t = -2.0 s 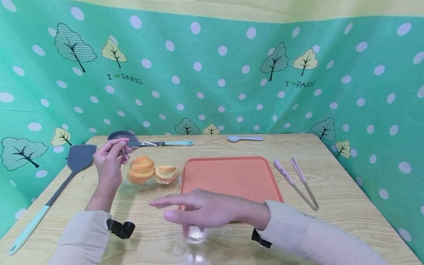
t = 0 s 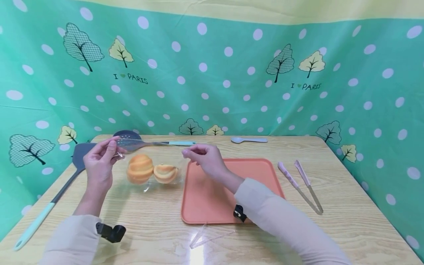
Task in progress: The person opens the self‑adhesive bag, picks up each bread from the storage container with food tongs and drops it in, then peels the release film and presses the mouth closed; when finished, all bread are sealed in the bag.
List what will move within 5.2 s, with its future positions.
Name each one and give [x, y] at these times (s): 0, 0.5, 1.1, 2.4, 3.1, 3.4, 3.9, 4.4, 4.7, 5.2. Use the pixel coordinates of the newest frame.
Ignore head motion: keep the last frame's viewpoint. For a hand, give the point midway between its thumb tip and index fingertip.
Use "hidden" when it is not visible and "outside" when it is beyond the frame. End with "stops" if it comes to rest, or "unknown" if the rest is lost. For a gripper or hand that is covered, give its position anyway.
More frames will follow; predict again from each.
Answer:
left hand: [112, 139] [106, 140] [114, 146] [111, 149] [113, 150] [111, 149] [110, 145] [113, 146] [113, 147] [112, 150]

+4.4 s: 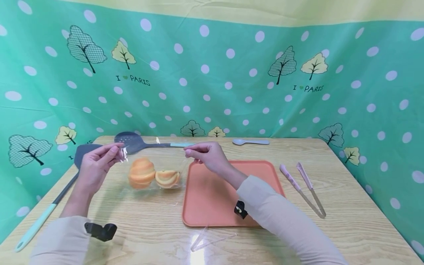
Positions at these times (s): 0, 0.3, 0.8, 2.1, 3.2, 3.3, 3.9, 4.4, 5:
left hand: [115, 147] [114, 148] [114, 150] [112, 151] [121, 159] [122, 157] [119, 148] [131, 141] [143, 144]
right hand: [182, 151] [182, 151] [183, 151] [187, 149] [178, 160] [179, 159] [180, 161] [176, 152] [148, 152]

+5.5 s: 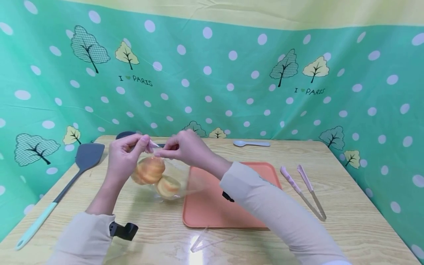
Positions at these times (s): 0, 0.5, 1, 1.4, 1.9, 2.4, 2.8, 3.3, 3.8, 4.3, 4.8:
clear plastic bag of bread rolls: [159, 174] [156, 173] [151, 172] [152, 171] [151, 171] [154, 172] [143, 192] [147, 190] [148, 187] [150, 182] [151, 182]
left hand: [145, 142] [140, 137] [138, 137] [139, 136] [124, 135] [121, 144] [119, 152] [126, 149] [128, 149] [124, 154] [128, 158]
right hand: [157, 159] [170, 168] [181, 179] [183, 178] [187, 169] [185, 166] [178, 177] [178, 168] [178, 163] [180, 162] [171, 177]

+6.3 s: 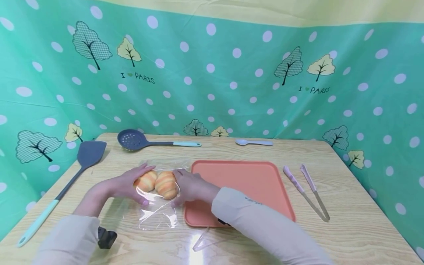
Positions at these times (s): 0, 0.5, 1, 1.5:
left hand: [147, 186] [149, 184] [148, 182] [159, 165]
right hand: [169, 189] [168, 187] [174, 177] [199, 164]

